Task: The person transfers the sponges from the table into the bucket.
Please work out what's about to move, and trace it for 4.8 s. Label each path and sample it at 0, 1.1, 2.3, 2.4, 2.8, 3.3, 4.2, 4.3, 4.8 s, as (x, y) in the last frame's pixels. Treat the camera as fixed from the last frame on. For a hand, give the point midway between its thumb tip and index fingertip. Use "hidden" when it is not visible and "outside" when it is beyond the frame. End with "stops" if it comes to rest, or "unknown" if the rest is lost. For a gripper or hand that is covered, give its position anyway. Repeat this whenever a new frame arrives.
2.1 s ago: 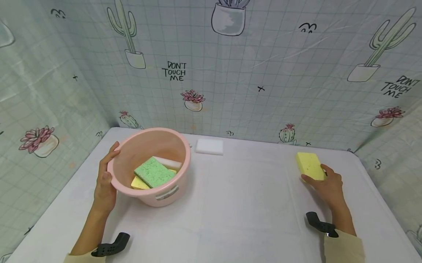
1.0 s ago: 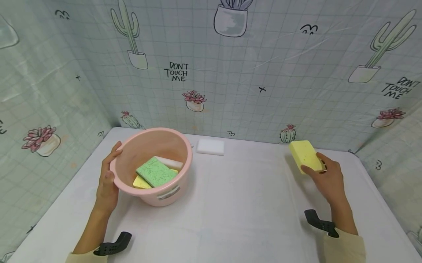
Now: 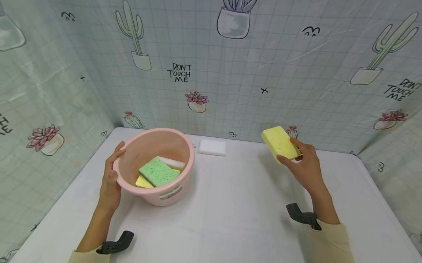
yellow sponge: (280, 144) (242, 131) (184, 136) (180, 138) (165, 148) (157, 158) (150, 169) (149, 170) (148, 172)
right hand: (285, 148) (246, 137) (188, 142) (185, 143) (170, 151) (162, 159) (155, 169) stops

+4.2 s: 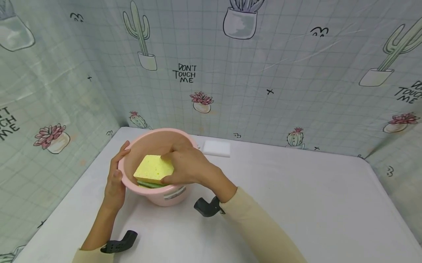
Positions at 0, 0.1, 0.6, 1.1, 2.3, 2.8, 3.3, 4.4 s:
right hand: (159, 170) (159, 171) (157, 168) (163, 162) (195, 140) (206, 148) (221, 148) (222, 153)

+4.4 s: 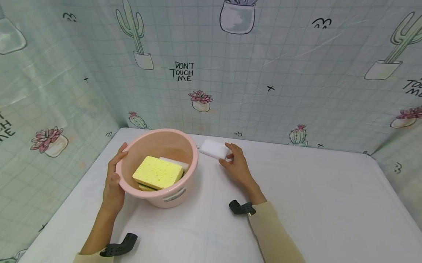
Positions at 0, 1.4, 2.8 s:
white sponge: (214, 150) (215, 149) (213, 130)
right hand: (222, 152) (221, 155) (225, 137)

